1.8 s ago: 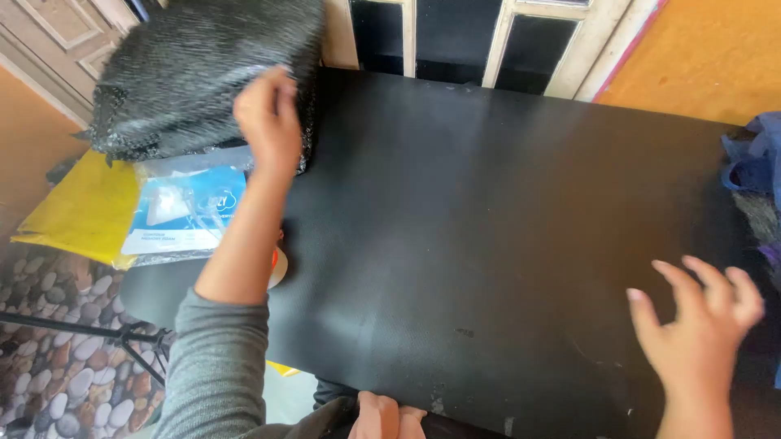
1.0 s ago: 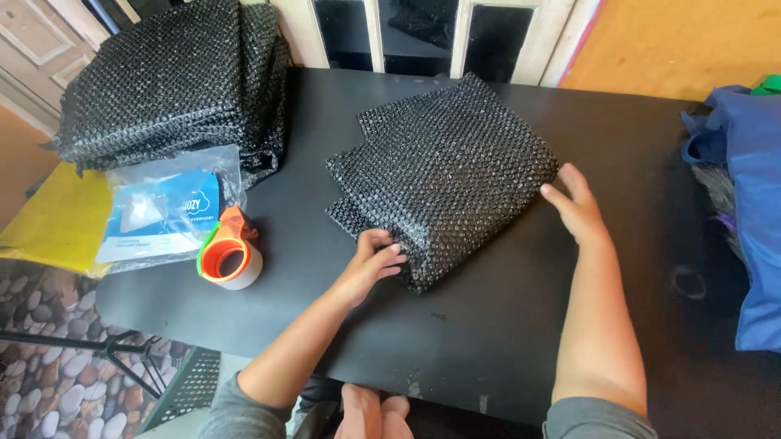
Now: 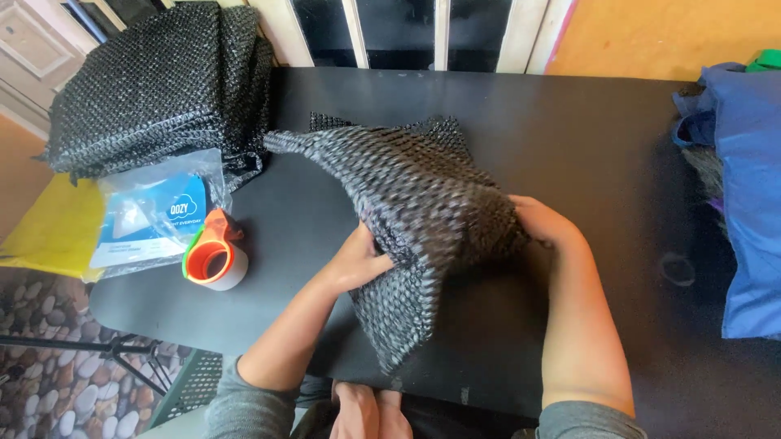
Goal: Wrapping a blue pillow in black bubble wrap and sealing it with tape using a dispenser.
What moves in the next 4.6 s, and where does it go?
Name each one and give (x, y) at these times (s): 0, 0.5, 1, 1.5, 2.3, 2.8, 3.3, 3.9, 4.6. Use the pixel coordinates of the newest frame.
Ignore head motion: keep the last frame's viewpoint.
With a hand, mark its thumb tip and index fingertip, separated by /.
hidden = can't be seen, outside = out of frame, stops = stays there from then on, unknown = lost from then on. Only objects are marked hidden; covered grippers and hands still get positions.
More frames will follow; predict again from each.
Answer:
black bubble wrap sheet: (415, 219) (489, 171) (420, 232) (467, 213) (275, 125) (242, 124) (299, 104) (335, 125) (365, 166)
left hand: (404, 254)/(384, 190) (308, 197)/(322, 184) (239, 230)/(240, 230) (390, 205)/(418, 183) outside (103, 132)/(64, 94) (194, 123)/(147, 81) (267, 214)/(243, 206) (168, 240)/(178, 240)
right hand: (500, 205)/(489, 197) (635, 158)/(641, 149) (652, 166)/(712, 166) (592, 214)/(572, 183) (504, 186)/(521, 143) (442, 69)/(438, 63) (623, 139)/(643, 75) (594, 166)/(619, 133) (570, 227)/(571, 239)

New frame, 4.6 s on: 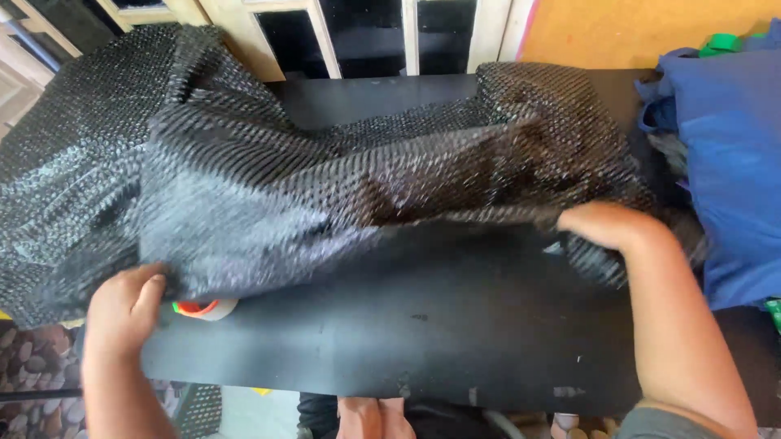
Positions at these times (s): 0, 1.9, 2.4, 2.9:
black bubble wrap sheet: (354, 183) (368, 220) (212, 214) (212, 214)
blue pillow: (735, 177) outside (688, 224) (531, 145)
left hand: (158, 280)/(168, 278) (522, 225)/(524, 203) (595, 273)/(549, 204) (308, 231)/(308, 189)
right hand: (560, 225)/(562, 235) (676, 212)/(666, 214) unknown

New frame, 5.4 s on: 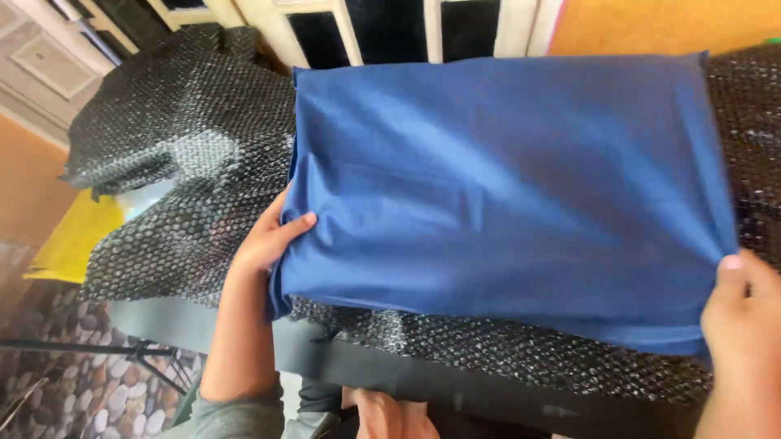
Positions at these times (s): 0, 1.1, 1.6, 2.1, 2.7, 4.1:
black bubble wrap sheet: (244, 195) (244, 195) (244, 195) (244, 195) (247, 235) (311, 244)
blue pillow: (506, 195) (492, 216) (488, 213) (494, 211) (505, 208) (505, 208)
left hand: (316, 212)/(307, 176) (302, 265)/(289, 239) (285, 261)/(284, 236) (168, 270)/(129, 270) (178, 295)/(150, 299) (332, 327)/(343, 319)

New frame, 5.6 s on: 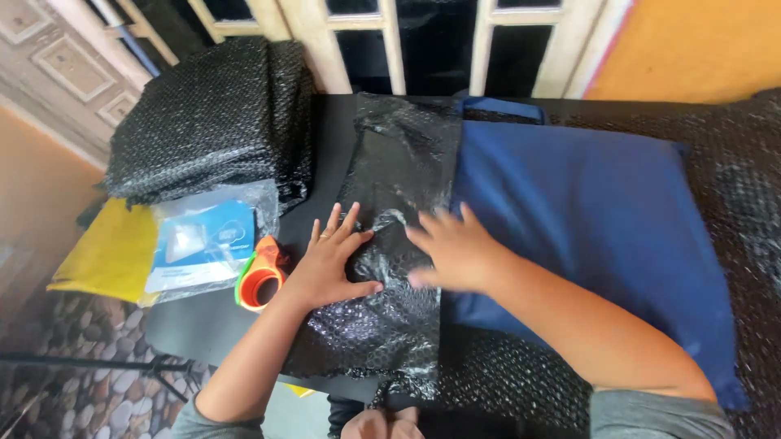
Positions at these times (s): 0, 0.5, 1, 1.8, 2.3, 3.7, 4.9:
black bubble wrap sheet: (390, 232) (495, 359) (527, 367) (531, 253) (518, 252) (518, 254) (510, 253)
left hand: (384, 293)/(375, 237) (395, 283)/(398, 227) (453, 313)/(448, 225) (431, 241)/(424, 222) (405, 243)/(412, 227) (394, 242)/(406, 220) (384, 262)/(389, 232)

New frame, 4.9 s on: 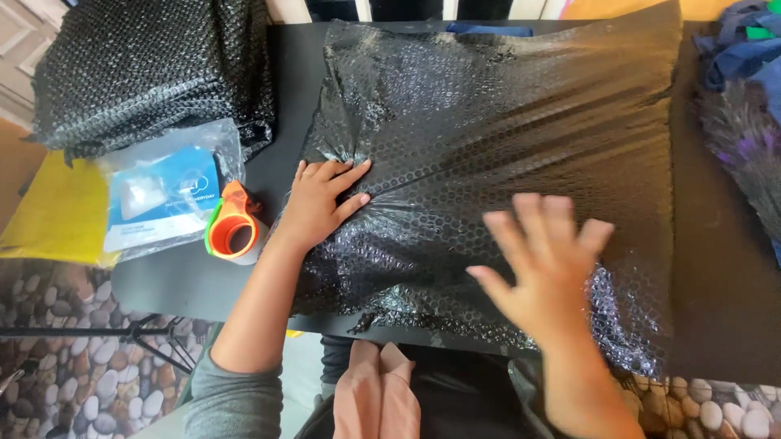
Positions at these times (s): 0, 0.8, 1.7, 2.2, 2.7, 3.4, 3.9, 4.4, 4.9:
black bubble wrap sheet: (494, 177) (476, 176) (502, 164) (490, 192) (499, 205) (545, 132) (552, 138) stops
orange tape dispenser with tape roll: (234, 229) (234, 229) (234, 229) (234, 229) (234, 229) (234, 229) (241, 234) (321, 267) (474, 297)
left hand: (365, 196)/(368, 164) (375, 195)/(377, 163) (364, 190)/(371, 164) (344, 225)/(366, 188) (345, 210)/(301, 169) (409, 143)/(371, 108) (268, 259)/(205, 216) (366, 317)/(313, 251) (469, 343)/(462, 263)
right hand: (476, 269)/(497, 212) (629, 49)/(635, 69) (444, 216)/(438, 180) (388, 231)/(390, 205) (373, 247)/(363, 213) (440, 174)/(435, 134) (430, 196)/(441, 148) (475, 268)/(474, 236) (501, 283)/(511, 254)

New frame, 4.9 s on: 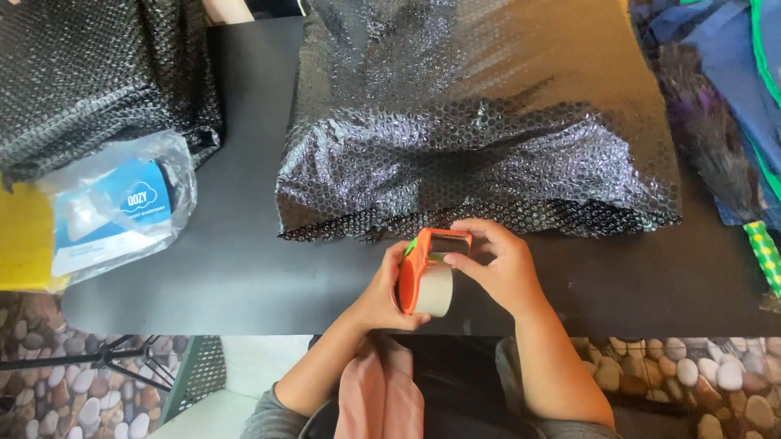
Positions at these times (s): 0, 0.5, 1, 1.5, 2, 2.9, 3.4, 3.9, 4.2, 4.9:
orange tape dispenser with tape roll: (427, 274) (431, 262) (436, 268) (432, 292) (423, 311) (413, 306) (419, 305) (418, 308) (409, 313) (200, 247)
strip of clear tape: hidden hidden hidden (482, 292) (496, 266) (468, 276) (454, 283) (464, 260) (451, 283) (524, 194)
left hand: (424, 320)/(413, 242) (431, 307)/(407, 255) (432, 309)/(423, 313) (434, 345)/(399, 333) (411, 350)/(386, 341) (398, 340)/(380, 341) (403, 339)/(387, 342) (397, 344)/(383, 346) (392, 352)/(372, 348) (225, 268)/(208, 287)
right hand: (447, 257)/(455, 227) (454, 238)/(459, 245) (461, 253)/(476, 257) (493, 281)/(505, 285) (513, 257)/(527, 256) (471, 266)/(503, 271) (455, 299)/(486, 300) (462, 237)/(481, 243) (440, 259)/(460, 262) (522, 232)/(530, 213)

